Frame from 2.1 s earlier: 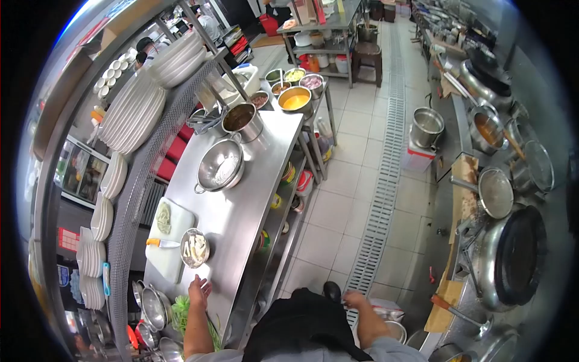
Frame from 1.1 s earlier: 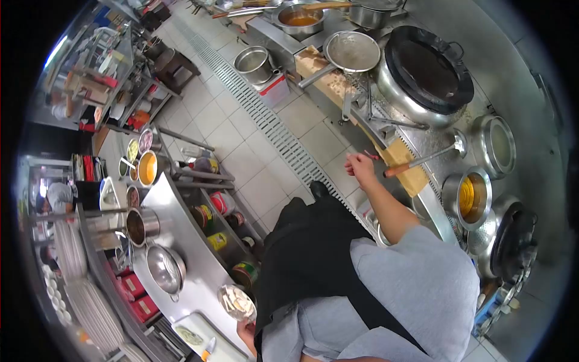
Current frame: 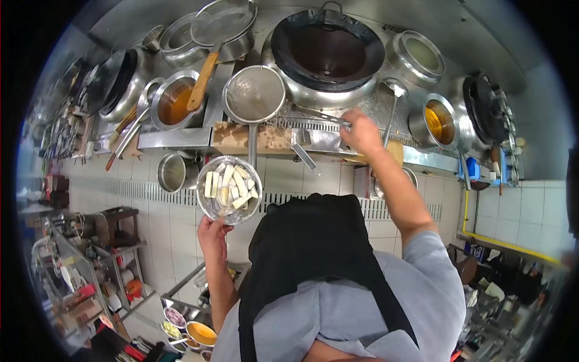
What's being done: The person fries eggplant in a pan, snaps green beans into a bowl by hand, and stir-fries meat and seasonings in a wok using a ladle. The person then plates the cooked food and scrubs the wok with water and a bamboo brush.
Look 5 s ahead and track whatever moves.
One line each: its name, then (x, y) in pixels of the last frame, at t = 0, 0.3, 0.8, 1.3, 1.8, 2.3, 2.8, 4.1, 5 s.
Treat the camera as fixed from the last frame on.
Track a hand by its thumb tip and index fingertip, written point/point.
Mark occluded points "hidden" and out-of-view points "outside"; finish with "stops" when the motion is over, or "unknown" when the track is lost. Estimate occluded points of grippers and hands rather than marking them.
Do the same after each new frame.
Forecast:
small steel bowl dusted with flour: (229, 190) (232, 161) (283, 89) (337, 51) (336, 46) (324, 33) (323, 40) (235, 145) (207, 167)
floured eggplant strips: (230, 186) (229, 159) (287, 79) (366, 38) (379, 44) (380, 43) (380, 43) (327, 49) (320, 49)
long metal tongs: (324, 118) (416, 101) (432, 83) (368, 80) (368, 86) (358, 68) (355, 86) (373, 74) (363, 61)
left hand: (220, 217)/(219, 212) (217, 185)/(218, 183) (261, 110)/(260, 114) (316, 50)/(311, 50) (319, 41)/(321, 38) (300, 39)/(295, 39) (299, 41)/(295, 42) (230, 171)/(230, 173) (205, 194)/(204, 194)
right hand: (343, 128)/(344, 118) (441, 124)/(444, 120) (421, 123)/(425, 101) (399, 100)/(400, 74) (399, 105)/(397, 83) (394, 90)/(392, 67) (388, 105)/(385, 85) (400, 88)/(395, 73) (379, 82)/(378, 66)

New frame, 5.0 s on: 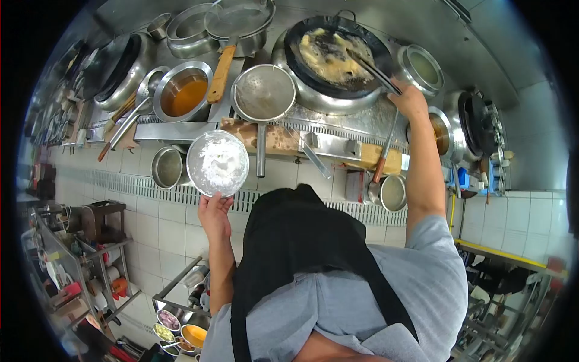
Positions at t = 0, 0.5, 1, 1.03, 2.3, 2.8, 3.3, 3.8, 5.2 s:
small steel bowl dusted with flour: (217, 164) (207, 159) (201, 186) (200, 189) outside outside stops
long metal tongs: (375, 72) (364, 154) (336, 135) (334, 133) hidden hidden hidden hidden hidden
green bean: hidden hidden hidden hidden hidden (408, 326) (408, 326) (406, 322) (412, 299)
left hand: (216, 192)/(215, 191) (205, 188)/(205, 185) (209, 216)/(206, 211) (209, 218)/(206, 215) outside outside (419, 330)/(418, 333) (416, 324)/(415, 325) (441, 307)/(440, 307)
right hand: (393, 96)/(392, 80) (373, 186)/(387, 166) (332, 149)/(348, 139) (331, 150)/(347, 137) (324, 270)/(314, 270) (344, 307)/(340, 306) (356, 335)/(354, 334) (409, 335)/(405, 335) (437, 311)/(436, 310)

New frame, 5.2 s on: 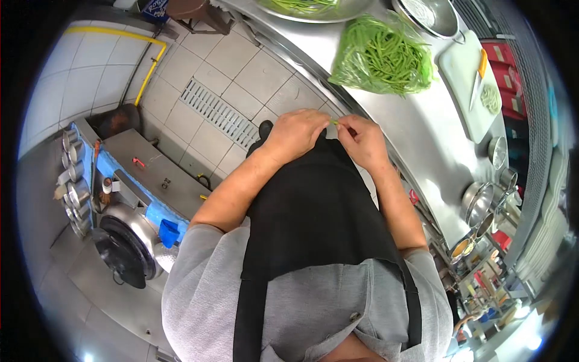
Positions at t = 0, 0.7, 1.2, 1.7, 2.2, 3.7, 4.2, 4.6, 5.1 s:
green bean: (333, 122) (300, 99) (289, 92) (294, 90) (279, 97) outside outside outside hidden
left hand: (326, 125)/(327, 119) (257, 121)/(257, 118) (287, 104)/(288, 103) (296, 98)/(296, 97) (285, 103)/(288, 105) outside outside outside (372, 11)/(368, 7)
right hand: (341, 128)/(340, 124) (404, 103)/(403, 109) (415, 111)/(429, 115) (409, 118)/(423, 123) (421, 118)/(437, 122) (380, 21)/(381, 12) (337, 4)/(337, 0) (413, 38)/(413, 35) (411, 38)/(415, 33)

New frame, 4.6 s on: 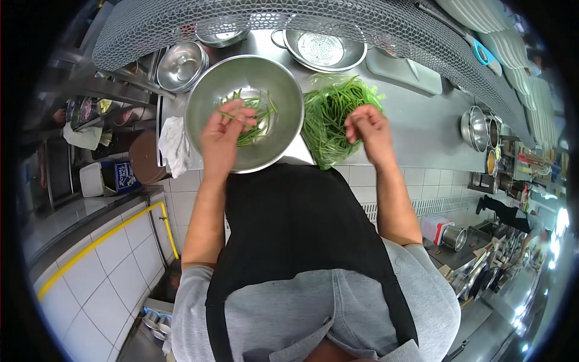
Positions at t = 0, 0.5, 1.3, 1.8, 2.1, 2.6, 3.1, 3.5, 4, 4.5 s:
green bean: hidden hidden hidden (369, 129) (366, 125) (362, 130) (375, 118) (369, 123) (362, 128) (364, 121)
left hand: (241, 116)/(242, 102) (315, 127)/(308, 122) (342, 116)/(334, 117) (339, 115)/(328, 110) (336, 108)/(330, 103) (351, 118)/(340, 112) (376, 121)/(371, 114) (369, 127)/(366, 120) (361, 128)/(356, 125) (365, 126)/(359, 126)
right hand: (353, 117)/(352, 115) (346, 99)/(344, 90) (391, 119)/(392, 116) (383, 126)/(380, 124) (381, 125)/(378, 122) (377, 131)/(373, 126) (377, 121)/(373, 116) (375, 125)/(375, 123) (379, 119)/(378, 117) (371, 119)/(368, 116)

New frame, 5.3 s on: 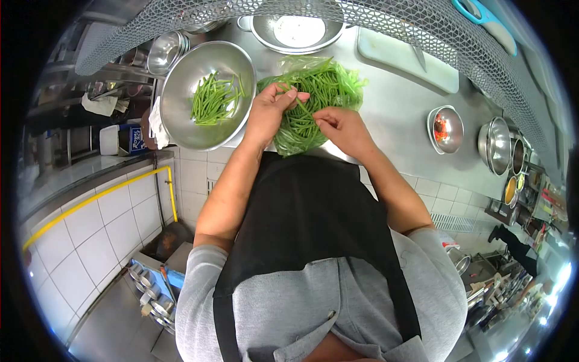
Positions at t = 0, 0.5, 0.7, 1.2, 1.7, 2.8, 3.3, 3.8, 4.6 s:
green bean: (300, 104) (287, 87) (291, 86) (253, 83) hidden hidden hidden hidden hidden
small steel seasoning bowl: (447, 129) (447, 129) (447, 129) (447, 129) (447, 129) (435, 136) (234, 166) (188, 301) (262, 330)
chopped red chili and seasonings: (441, 128) (441, 128) (441, 128) (441, 128) (441, 128) (426, 130) (238, 158) (190, 295) (264, 324)
left hand: (294, 89)/(297, 90) (271, 80)/(274, 82) (278, 80)/(284, 82) (247, 79)/(251, 79) (205, 120)/(205, 123) (352, 135)/(355, 129) (220, 196)/(218, 185) (200, 312)/(200, 310) (246, 333)/(251, 335)
right hand: (319, 123)/(317, 119) (333, 107)/(330, 102) (307, 110)/(306, 106) (307, 107)/(307, 106) (459, 143)/(469, 147) (443, 156)/(445, 161) (277, 145)/(284, 144) (175, 273)/(175, 269) (212, 269)/(212, 266)

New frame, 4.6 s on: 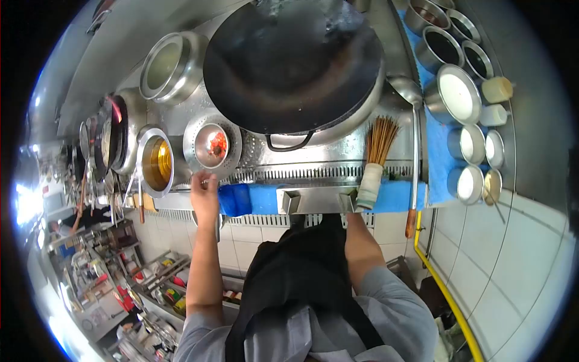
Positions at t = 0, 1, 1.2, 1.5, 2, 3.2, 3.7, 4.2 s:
small steel seasoning bowl: (211, 145) (211, 145) (211, 145) (211, 145) (211, 145) (211, 145) (210, 143) (202, 92)
chopped red chili and seasonings: (217, 144) (217, 144) (217, 144) (217, 144) (217, 144) (217, 144) (217, 144) (195, 92)
long steel ladle with wooden grip: (415, 149) (396, 106) (225, 108) (175, 175) (173, 165) (343, 86) (325, 88) (342, 116)
left hand: (213, 176)/(206, 171) (249, 204)/(244, 189) (229, 234)/(227, 223) (205, 254)/(204, 245) (238, 254)/(236, 247) (306, 223)/(315, 224) (212, 157)/(215, 165) (184, 113)/(183, 118)
right hand: (336, 187)/(338, 188) (358, 242)/(362, 244) (242, 226)/(240, 200) (188, 225)/(185, 200) (180, 220)/(176, 211) (381, 170)/(383, 131) (351, 184)/(352, 144) (358, 222)/(367, 188)

